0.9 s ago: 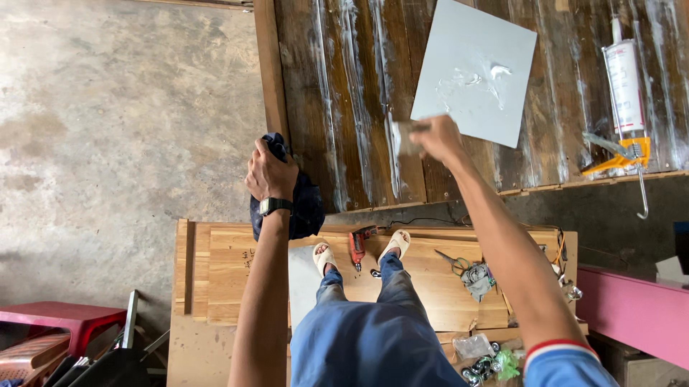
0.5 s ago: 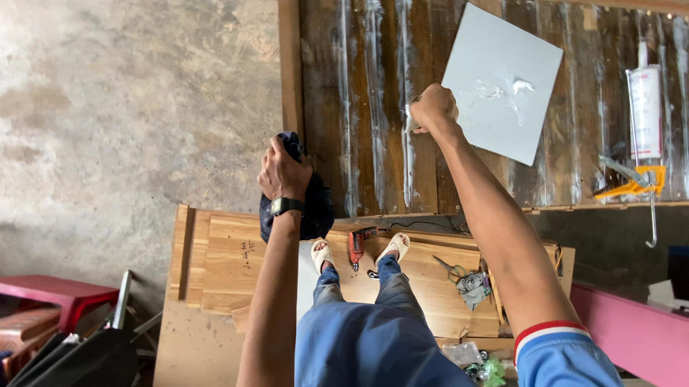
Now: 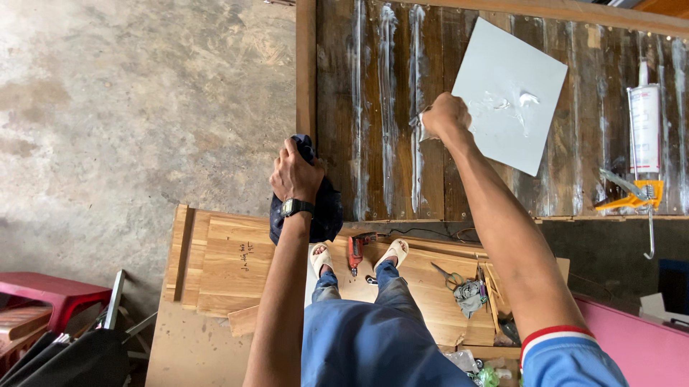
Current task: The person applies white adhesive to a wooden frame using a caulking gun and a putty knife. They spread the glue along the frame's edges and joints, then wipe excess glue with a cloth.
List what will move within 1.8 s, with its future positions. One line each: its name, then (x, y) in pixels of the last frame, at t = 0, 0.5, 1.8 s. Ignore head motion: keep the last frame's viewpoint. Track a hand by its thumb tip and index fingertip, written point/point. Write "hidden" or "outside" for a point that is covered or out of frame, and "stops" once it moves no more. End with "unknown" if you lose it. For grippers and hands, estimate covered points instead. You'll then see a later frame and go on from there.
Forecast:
right hand: (432, 121)/(433, 119) (425, 122)/(430, 121) (414, 124)/(419, 123)

